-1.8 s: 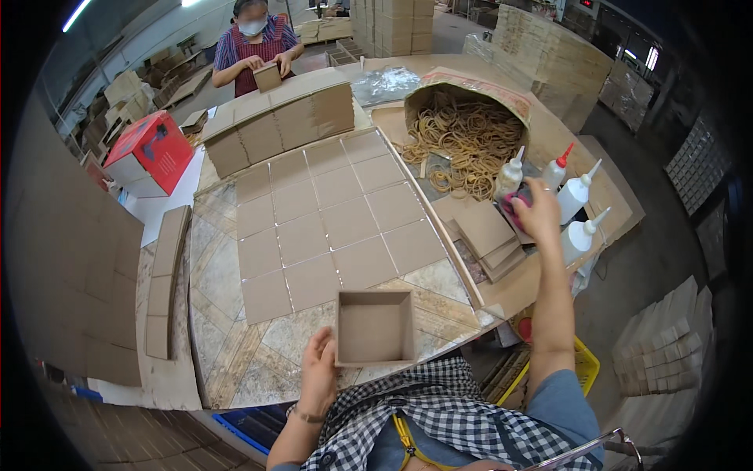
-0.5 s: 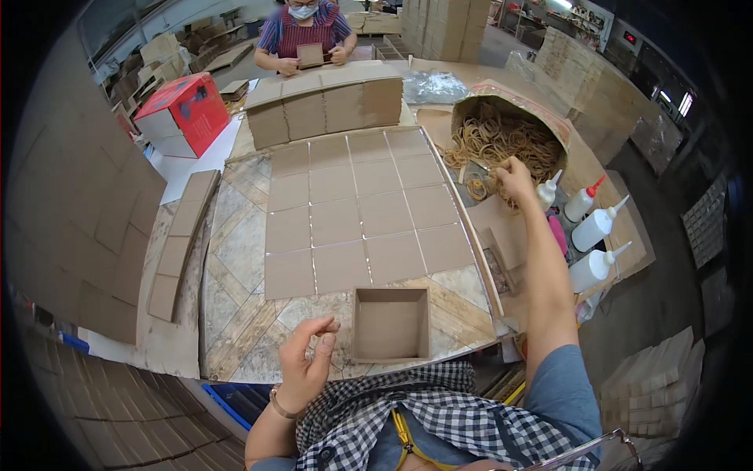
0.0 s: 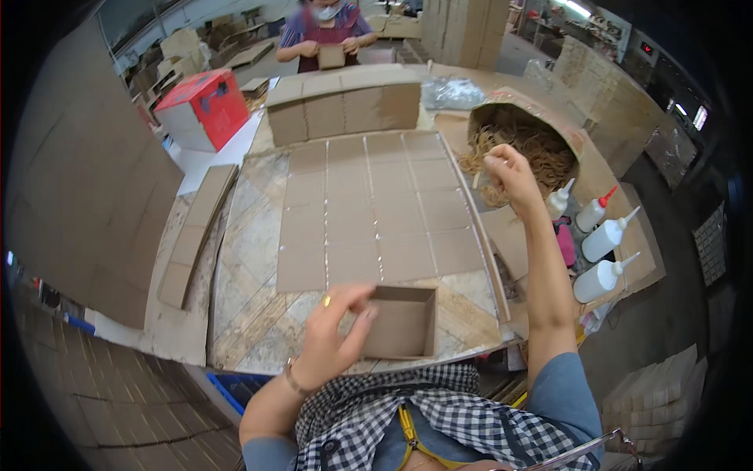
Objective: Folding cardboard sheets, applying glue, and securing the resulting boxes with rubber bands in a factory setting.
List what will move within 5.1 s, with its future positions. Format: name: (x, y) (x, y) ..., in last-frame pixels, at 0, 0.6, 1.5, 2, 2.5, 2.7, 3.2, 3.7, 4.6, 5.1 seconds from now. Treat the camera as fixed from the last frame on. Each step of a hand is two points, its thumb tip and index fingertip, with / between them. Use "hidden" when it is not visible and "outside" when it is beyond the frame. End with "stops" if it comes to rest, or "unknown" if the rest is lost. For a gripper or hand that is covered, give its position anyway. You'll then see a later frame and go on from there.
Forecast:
open cardboard box: (398, 321) (398, 321) (395, 313) (256, 455) outside outside hidden hidden hidden outside
four-panel cardboard strip / box: (380, 261) (380, 261) (380, 261) (380, 261) (380, 261) (380, 261) (380, 261) (382, 261) (360, 294) (349, 358)
square cardboard base piece: hidden hidden hidden hidden hidden hidden hidden (510, 239) (430, 332) (306, 351)
tan rubber band: (486, 177) (403, 352) hidden hidden hidden hidden hidden hidden hidden hidden
left hand: (372, 314)/(371, 288) (336, 346)/(339, 319) (356, 304)/(350, 270) (295, 461)/(283, 451) outside outside outside (300, 291)/(296, 275) (273, 310)/(276, 298) (280, 385)/(277, 371)
right hand: (486, 162)/(486, 162) (471, 348)/(472, 330) (442, 335)/(440, 284) (284, 405)/(276, 392) (305, 391)/(292, 384) (313, 392)/(302, 385) (403, 316)/(396, 303) (509, 262)/(535, 234) (459, 336)/(448, 328) (336, 355)/(321, 350)

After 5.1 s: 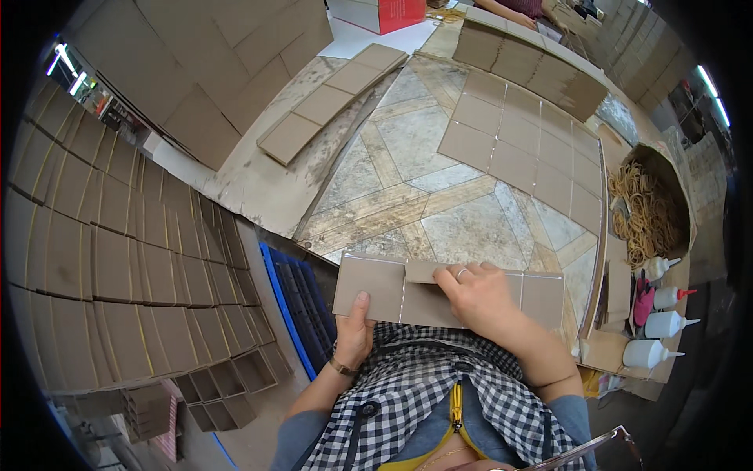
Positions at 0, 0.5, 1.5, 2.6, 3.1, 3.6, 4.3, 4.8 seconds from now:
four-panel cardboard strip / box: (441, 296) (444, 296) (515, 314) (547, 275) (556, 276) stops
square cardboard base piece: (426, 272) (427, 266) (491, 271) hidden hidden hidden hidden hidden
tan rubber band: hidden hidden hidden hidden (619, 229) (524, 236) (534, 243) (566, 233)
tan rubber band: hidden hidden hidden hidden hidden hidden (528, 231) (445, 203)
left hand: (363, 294)/(362, 276) (400, 310)/(371, 268) (449, 307)/(473, 255) (515, 293)/(517, 246) (514, 293)/(519, 259) (517, 258)/(517, 220) (515, 226)/(530, 213) (450, 198)/(464, 175)
right hand: (455, 290)/(445, 278) (457, 279)/(454, 273) (532, 353)/(535, 344) (523, 326)/(536, 291) (623, 230)/(624, 230) (540, 236)/(539, 230) (542, 226)/(532, 231) (568, 232)/(562, 231)

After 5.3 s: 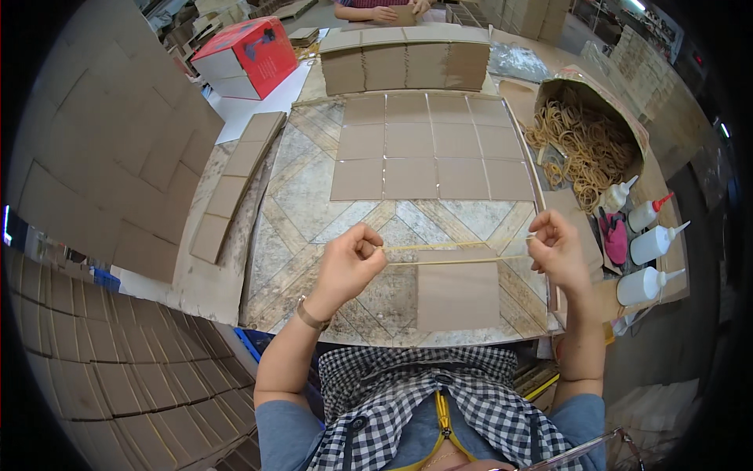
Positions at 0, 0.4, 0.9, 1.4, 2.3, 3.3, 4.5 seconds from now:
four-panel cardboard strip / box: (458, 290) (453, 300) (456, 287) (463, 296) (448, 245) (433, 263) outside
square cardboard base piece: hidden hidden (452, 284) (450, 274) (445, 253) (428, 275) hidden
tan rubber band: (453, 253) (449, 272) (449, 246) hidden hidden hidden hidden
tan rubber band: (346, 250) (343, 250) (343, 250) (343, 250) (439, 288) hidden hidden
left hand: (379, 254)/(381, 249) (399, 273)/(407, 251) (406, 254)/(413, 227) (423, 301)/(408, 268) (372, 273)/(371, 240) (413, 250)/(404, 221) (304, 463)/(294, 462)
right hand: (529, 241)/(530, 232) (481, 269)/(476, 256) (493, 240)/(480, 238) (509, 270)/(508, 280) (492, 299)/(498, 290) (466, 282)/(469, 232) (369, 355)/(349, 347)

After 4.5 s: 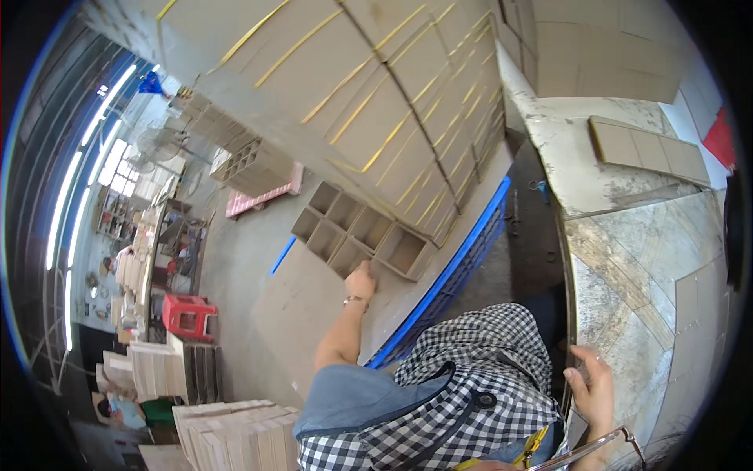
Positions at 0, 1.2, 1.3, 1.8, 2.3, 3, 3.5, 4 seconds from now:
four-panel cardboard strip / box: (349, 259) hidden hidden hidden (431, 291) (431, 291) (431, 291) hidden
four-panel cardboard strip / box: hidden (671, 367) (674, 372) (594, 357) (578, 371) (600, 393) (592, 383) (598, 394)
square cardboard base piece: hidden hidden outside (641, 401) (606, 358) (620, 341) (619, 330) (623, 343)
left hand: (370, 277)/(369, 264) (678, 300)/(670, 298) (690, 290)/(687, 296) (590, 293)/(597, 279) (564, 309)/(567, 297) (597, 370)/(632, 313) (589, 310)/(618, 283) (603, 347)/(643, 328)

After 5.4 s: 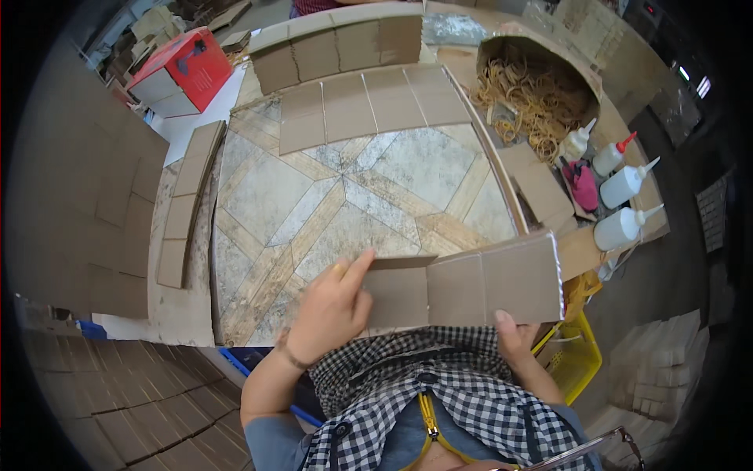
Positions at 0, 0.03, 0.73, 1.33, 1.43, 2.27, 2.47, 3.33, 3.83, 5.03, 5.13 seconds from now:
four-panel cardboard strip / box: (453, 290) (455, 280) (423, 255) (425, 258) (429, 259) (434, 261) (431, 263) (406, 258) (404, 249) (414, 238) (414, 238)
tan rubber band: hidden hidden hidden (505, 129) (509, 131) (429, 222) (425, 232) (397, 221) hidden hidden hidden
tan rubber band: hidden hidden hidden hidden hidden hidden hidden hidden hidden (434, 165) (426, 231)
left hand: (358, 293)/(366, 253) (369, 282)/(377, 242) (363, 238)/(377, 218) (381, 260)/(391, 242) (387, 256)/(395, 241) (364, 225)/(366, 239) (373, 237)/(379, 243) (359, 242)/(365, 223) (368, 273)/(372, 268) (408, 211)/(397, 169) (420, 240)/(422, 218)
right hand: (498, 310)/(497, 297) (495, 306)/(494, 290) (447, 290)/(434, 254) (506, 142)/(512, 141) (517, 135)/(521, 134) (499, 195)/(502, 184) (470, 220)/(467, 214) (448, 242)/(439, 221) (445, 207)/(440, 229) (445, 155)/(446, 147) (430, 220)/(429, 201)

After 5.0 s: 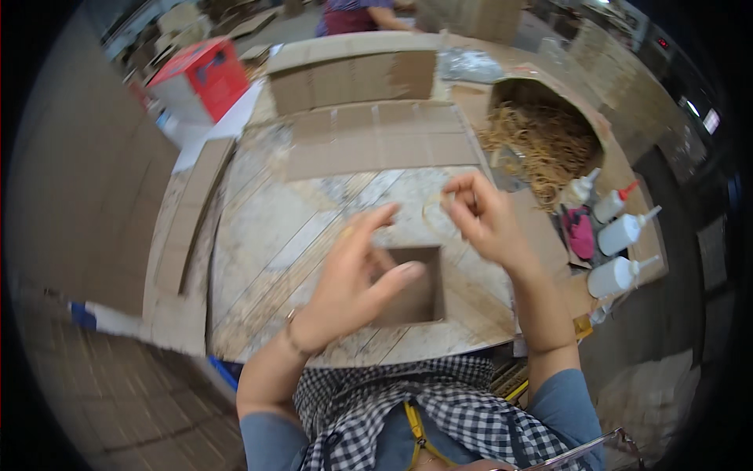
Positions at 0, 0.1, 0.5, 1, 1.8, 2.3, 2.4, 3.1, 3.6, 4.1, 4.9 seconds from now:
four-panel cardboard strip / box: (407, 285) (407, 285) (407, 285) (402, 271) (400, 269) (404, 275) (400, 273) outside outside outside outside
square cardboard base piece: (404, 294) (404, 294) (404, 294) (400, 285) (396, 275) (401, 283) (398, 281) hidden hidden hidden hidden
tan rubber band: (437, 212) (419, 279) (412, 321) (407, 313) (405, 285) hidden hidden hidden hidden hidden hidden
left hand: (404, 259)/(399, 216) (413, 286)/(418, 265) (354, 316)/(352, 263) (359, 319)/(374, 257) (355, 282)/(366, 238) (363, 257)/(371, 244) (354, 268)/(350, 243) outside outside outside outside
right hand: (448, 204)/(450, 195) (425, 269)/(426, 250) (470, 311)/(462, 265) (458, 296)/(449, 238) (456, 281)/(452, 239) (459, 263)/(446, 241) (448, 281)/(443, 246) (281, 419)/(262, 416) (306, 388)/(292, 384) (307, 387)/(293, 384) (332, 386)/(320, 382)

